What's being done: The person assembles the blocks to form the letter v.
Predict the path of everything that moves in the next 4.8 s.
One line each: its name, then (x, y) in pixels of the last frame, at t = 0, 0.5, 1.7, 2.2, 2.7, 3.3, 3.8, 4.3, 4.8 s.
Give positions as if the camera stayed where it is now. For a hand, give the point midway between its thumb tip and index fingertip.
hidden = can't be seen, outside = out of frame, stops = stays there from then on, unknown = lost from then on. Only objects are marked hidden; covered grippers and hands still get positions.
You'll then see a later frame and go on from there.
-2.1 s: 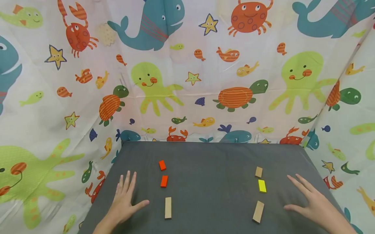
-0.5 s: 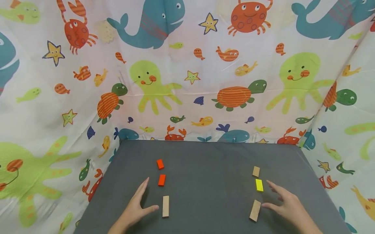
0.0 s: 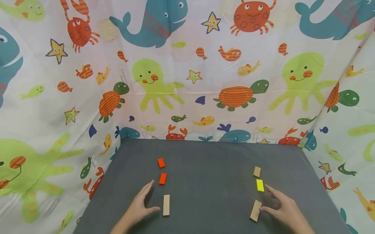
long plain wooden block: (166, 205) (166, 205) (166, 205) (167, 205) (168, 202) (170, 202) (173, 202) (174, 202) (177, 201)
long plain wooden block: (255, 211) (255, 211) (255, 211) (256, 210) (255, 207) (253, 205) (251, 202) (246, 201) (243, 201)
left hand: (160, 192) (166, 197) (170, 202) (172, 204) (173, 199) (175, 200) (178, 201) (179, 201) (182, 199)
right hand: (261, 196) (258, 200) (253, 210) (254, 211) (253, 207) (251, 205) (248, 201) (245, 201) (242, 201)

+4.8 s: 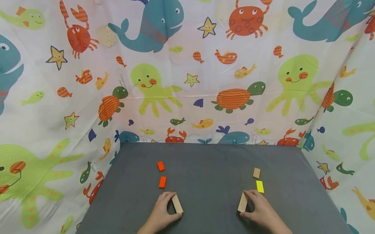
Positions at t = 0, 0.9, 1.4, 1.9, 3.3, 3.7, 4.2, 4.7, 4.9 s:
long plain wooden block: (177, 203) (180, 202) (182, 202) (186, 200) (191, 200) (191, 199) (194, 200) (196, 200) (197, 200)
long plain wooden block: (243, 202) (236, 201) (232, 200) (229, 198) (221, 198) (219, 199) (217, 199) (214, 199) (213, 199)
left hand: (182, 202) (185, 200) (186, 200) (191, 198) (195, 198) (196, 197) (198, 198) stops
right hand: (242, 202) (236, 201) (231, 199) (228, 198) (220, 198) (218, 198) (217, 199) (214, 198) (213, 198)

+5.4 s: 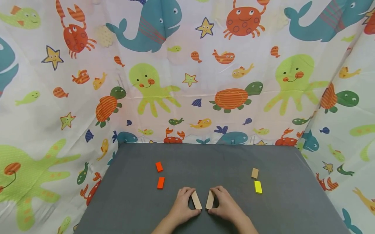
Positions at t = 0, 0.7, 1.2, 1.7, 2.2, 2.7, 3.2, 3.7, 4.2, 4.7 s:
right hand: (209, 199) (208, 201) (208, 201) (208, 196) (212, 191) (220, 189) (224, 190) (229, 189) (234, 189) (236, 187)

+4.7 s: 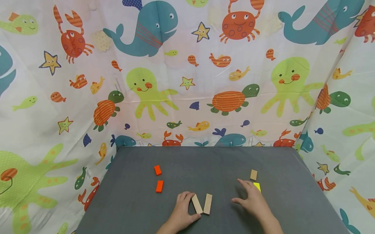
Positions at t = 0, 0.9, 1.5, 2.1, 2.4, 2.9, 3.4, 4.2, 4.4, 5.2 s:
right hand: (235, 189) (240, 189) (242, 190) (247, 189) (253, 189) (254, 190) (255, 190) (255, 190) (255, 190) (253, 188)

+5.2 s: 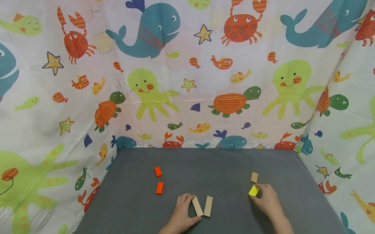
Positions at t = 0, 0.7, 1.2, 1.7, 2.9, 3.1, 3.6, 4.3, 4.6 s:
small yellow block: (254, 190) (249, 191) (245, 190) (241, 191) (235, 187) (233, 187) (230, 186) (225, 185) (224, 184)
right hand: (254, 190) (250, 190) (245, 191) (242, 190) (235, 188) (233, 186) (230, 186) (225, 185) (224, 185)

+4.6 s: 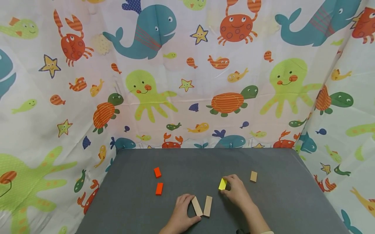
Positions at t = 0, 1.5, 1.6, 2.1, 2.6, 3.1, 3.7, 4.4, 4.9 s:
small yellow block: (223, 184) (213, 185) (212, 186) (211, 187) (210, 189) stops
right hand: (223, 184) (213, 185) (212, 186) (211, 187) (210, 189) (210, 189) (209, 190) (210, 188) (212, 185)

